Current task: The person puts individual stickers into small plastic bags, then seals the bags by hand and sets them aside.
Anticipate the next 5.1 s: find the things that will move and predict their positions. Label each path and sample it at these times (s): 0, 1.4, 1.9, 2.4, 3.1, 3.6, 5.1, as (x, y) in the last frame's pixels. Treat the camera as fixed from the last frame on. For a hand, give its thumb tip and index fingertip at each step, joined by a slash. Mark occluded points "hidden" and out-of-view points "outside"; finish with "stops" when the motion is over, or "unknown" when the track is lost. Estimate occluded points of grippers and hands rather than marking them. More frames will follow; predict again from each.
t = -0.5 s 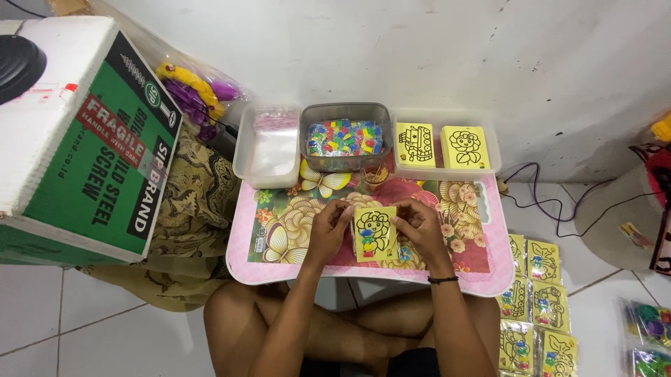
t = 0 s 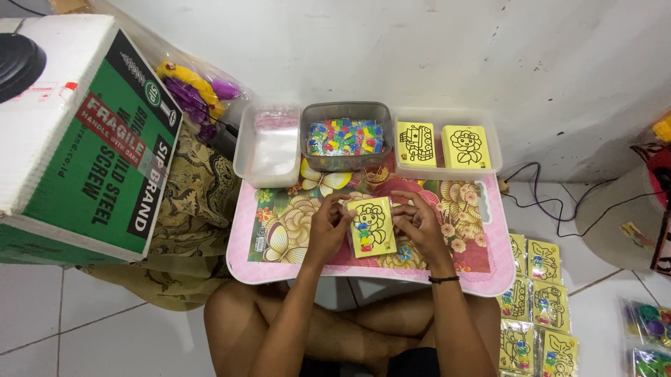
yellow flower sticker card in a clear plastic bag: (372, 227) (372, 225) (372, 225) (373, 229) (376, 227) (378, 224) (458, 244)
left hand: (353, 212)/(350, 198) (354, 210)/(350, 199) (354, 211)/(350, 198) (355, 213)/(352, 199) (359, 217)/(354, 201) (359, 218)/(357, 206) (359, 217)/(363, 215)
right hand: (395, 219)/(393, 191) (388, 220)/(391, 190) (386, 222)/(389, 190) (380, 230)/(392, 181) (384, 225)/(390, 187) (385, 220)/(381, 204) (475, 244)/(474, 232)

